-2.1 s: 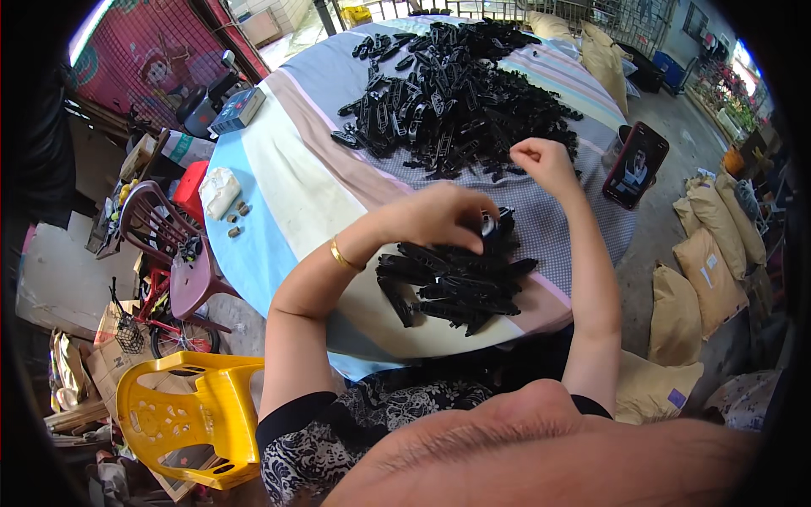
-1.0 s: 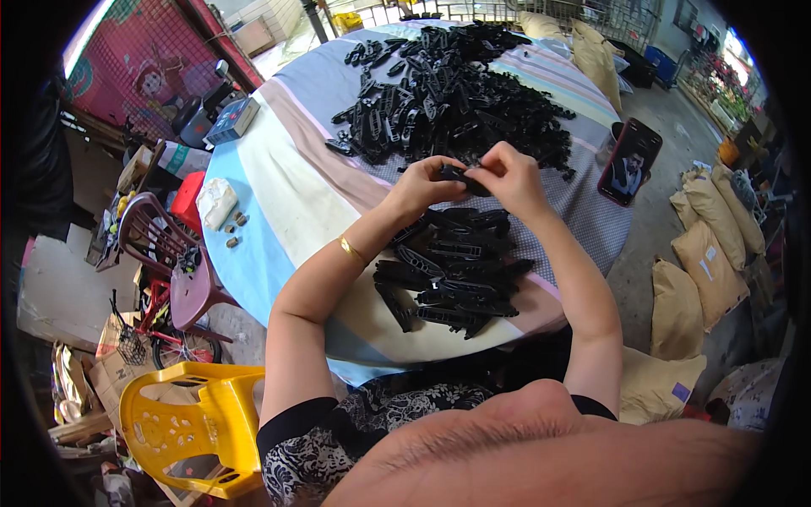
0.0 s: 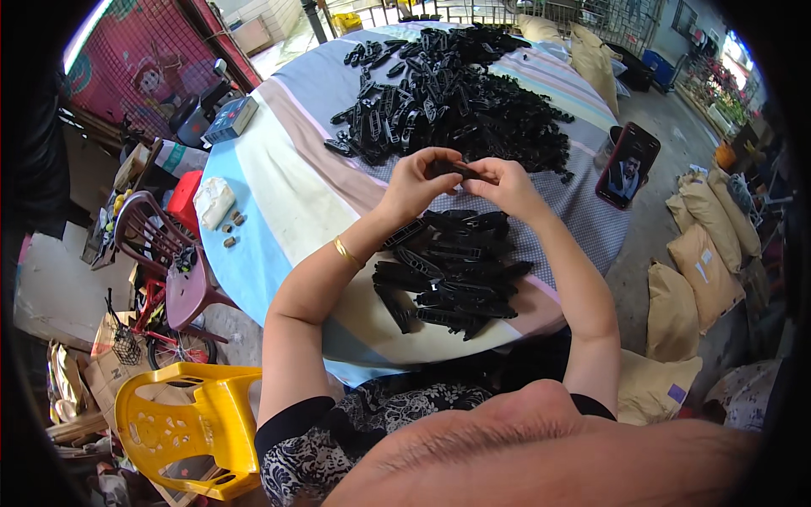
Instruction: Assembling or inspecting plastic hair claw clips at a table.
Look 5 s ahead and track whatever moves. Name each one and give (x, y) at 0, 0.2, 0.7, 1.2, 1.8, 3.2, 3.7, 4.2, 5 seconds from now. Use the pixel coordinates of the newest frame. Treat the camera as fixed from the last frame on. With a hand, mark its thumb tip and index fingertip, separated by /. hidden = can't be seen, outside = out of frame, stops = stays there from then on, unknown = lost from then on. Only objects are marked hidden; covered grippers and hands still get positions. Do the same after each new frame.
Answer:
black plastic hair clip: (461, 170) (460, 169) (499, 246) hidden hidden hidden hidden hidden hidden
black plastic hair clip: hidden hidden hidden hidden (458, 160) (460, 177) (498, 254) hidden hidden
left hand: (455, 177)/(455, 158) (458, 178)/(457, 154) (496, 264)/(502, 235) (442, 149)/(443, 128) (448, 167)/(450, 149) (452, 190)/(458, 169) (483, 257)/(500, 236) (424, 165)/(421, 157) (437, 173)/(431, 152)
right hand: (465, 184)/(463, 171) (467, 186)/(463, 171) (505, 182)/(509, 173) (492, 179)/(499, 170) (478, 163)/(480, 159) (468, 186)/(467, 164) (506, 153)/(504, 149) (482, 176)/(482, 173) (468, 168)/(481, 166)

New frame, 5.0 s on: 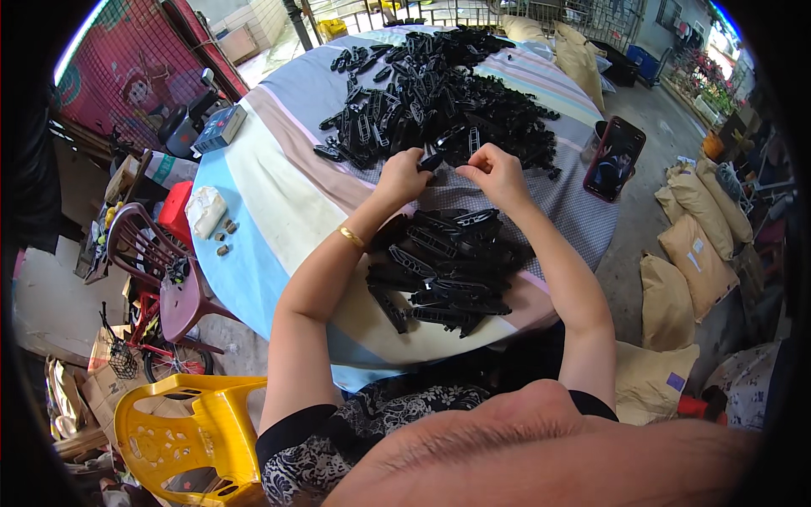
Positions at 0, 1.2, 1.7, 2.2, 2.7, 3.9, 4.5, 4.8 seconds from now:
left hand: (428, 175)/(421, 154) (445, 172)/(450, 151) (446, 171)/(446, 153) (470, 233)/(474, 197) (446, 145)/(438, 137) (441, 176)/(442, 163) (438, 175)/(438, 162) (441, 184)/(443, 166)
right hand: (458, 168)/(471, 166) (466, 163)/(465, 159) (452, 178)/(452, 168) (498, 148)/(495, 146) (480, 167)/(483, 159) (462, 172)/(464, 166) (456, 178)/(454, 173) (453, 188)/(449, 174)

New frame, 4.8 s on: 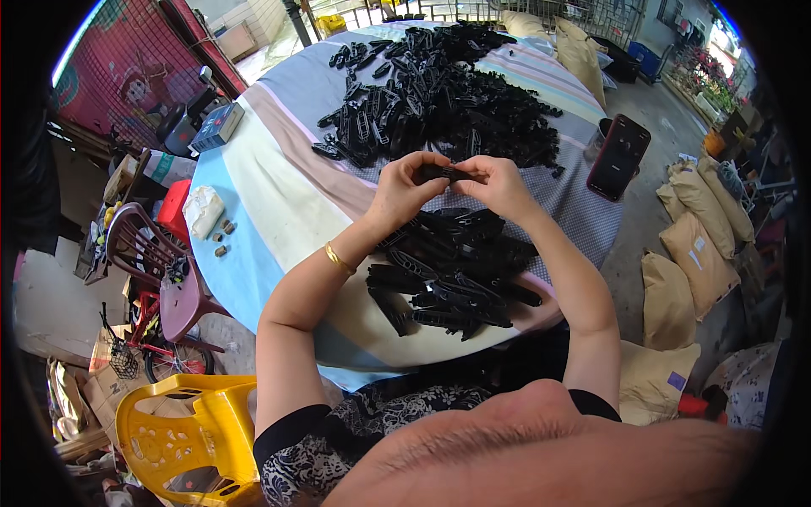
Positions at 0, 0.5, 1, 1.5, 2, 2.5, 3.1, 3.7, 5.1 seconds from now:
black plastic hair clip: (449, 174) (456, 196) hidden hidden hidden hidden hidden hidden hidden
black plastic hair clip: hidden hidden hidden (459, 136) (441, 168) (442, 170) (437, 181) (451, 180) hidden
left hand: (442, 182)/(443, 164) (450, 209)/(458, 187) (478, 184)/(473, 178) (461, 149)/(455, 139) (445, 178)/(446, 158) (446, 178)/(446, 167) (434, 163)/(445, 174) (445, 193)/(447, 176) (443, 185)/(439, 165)
right hand: (454, 186)/(449, 172) (506, 154)/(515, 143) (502, 170)/(509, 162) (505, 166)/(502, 160) (475, 164)/(480, 154) (461, 171)/(462, 169) (460, 177)/(455, 173) (454, 188)/(455, 169) (464, 164)/(462, 152)

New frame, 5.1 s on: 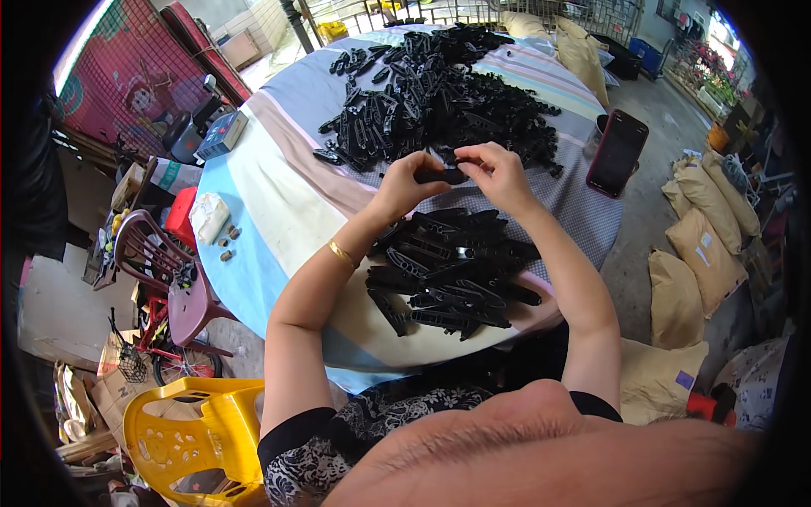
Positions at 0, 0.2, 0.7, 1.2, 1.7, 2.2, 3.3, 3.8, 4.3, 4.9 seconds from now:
black plastic hair clip: (441, 174) (447, 167) (440, 168) (449, 171) (441, 212) hidden hidden hidden hidden hidden
black plastic hair clip: hidden hidden hidden hidden hidden hidden (444, 165) (437, 180) (445, 173) (475, 226)
left hand: (442, 186)/(438, 167) (448, 179)/(445, 160) (447, 181)/(444, 159) (447, 179)/(443, 155) (445, 202)/(439, 201) (428, 136)/(410, 128) (449, 178)/(450, 158) (435, 160)/(449, 170) (441, 190)/(448, 175) (464, 238)/(475, 218)
right hand: (462, 165)/(459, 154) (464, 163)/(466, 154) (458, 171)/(462, 164) (456, 183)/(456, 171) (501, 159)/(505, 154) (496, 173)/(503, 164) (461, 168)/(462, 163) (463, 175)/(453, 171) (455, 184)/(450, 166) (488, 152)/(488, 144)

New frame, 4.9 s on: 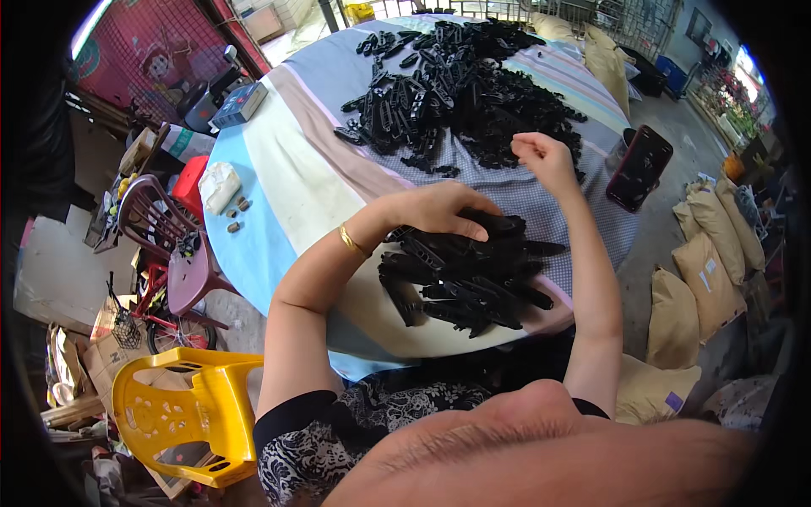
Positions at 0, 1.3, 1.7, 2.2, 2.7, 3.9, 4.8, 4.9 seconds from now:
black plastic hair clip: hidden (444, 147) (460, 156) (463, 161) (456, 180) (472, 177) hidden hidden
left hand: (480, 234)/(492, 214) (433, 158)/(430, 145) (462, 165)/(448, 152) (475, 173)/(472, 153) (458, 147)/(474, 170) (462, 188)/(472, 156) (441, 160)/(445, 144) (443, 151)/(446, 136)
right hand: (510, 150)/(510, 141) (485, 163)/(489, 157) (491, 155)/(492, 148) (481, 164)/(485, 158) (474, 175)/(476, 164) (475, 187)/(475, 172) (489, 180)/(488, 174) (489, 178)/(490, 172)

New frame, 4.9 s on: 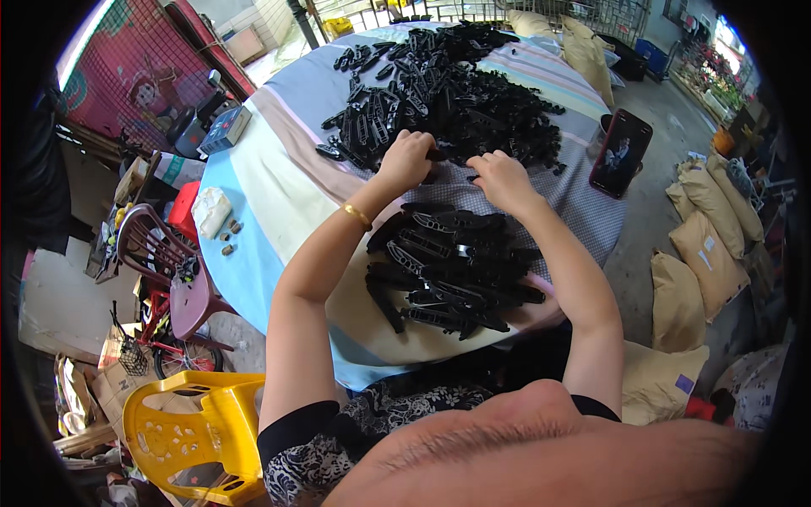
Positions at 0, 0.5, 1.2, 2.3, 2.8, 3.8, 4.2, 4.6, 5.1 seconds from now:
small pile of assembled black hair clips: (451, 267) (451, 267) (451, 267) (450, 264) (487, 320) hidden hidden hidden hidden
large heap of black hair clip parts: (438, 101) (438, 101) (438, 101) (438, 101) (438, 101) (441, 103) (444, 104) (444, 113) (441, 133)
black plastic hair clip: (436, 155) (447, 166) (440, 175) hidden hidden hidden hidden hidden hidden
left hand: (425, 158)/(427, 142) (444, 173)/(445, 157) (435, 154)/(447, 162) (406, 209)/(409, 193) (463, 287)/(462, 266) (378, 139)/(365, 125) (370, 85)/(371, 85) (379, 86)/(391, 87) (396, 101)/(405, 99)
right hand: (473, 180)/(473, 174) (459, 166)/(467, 162) (467, 165)/(460, 160) (449, 199)/(436, 198) (495, 267)/(481, 253) (528, 172)/(545, 148) (482, 147)/(505, 117) (435, 79)/(453, 69) (415, 104)/(436, 109)

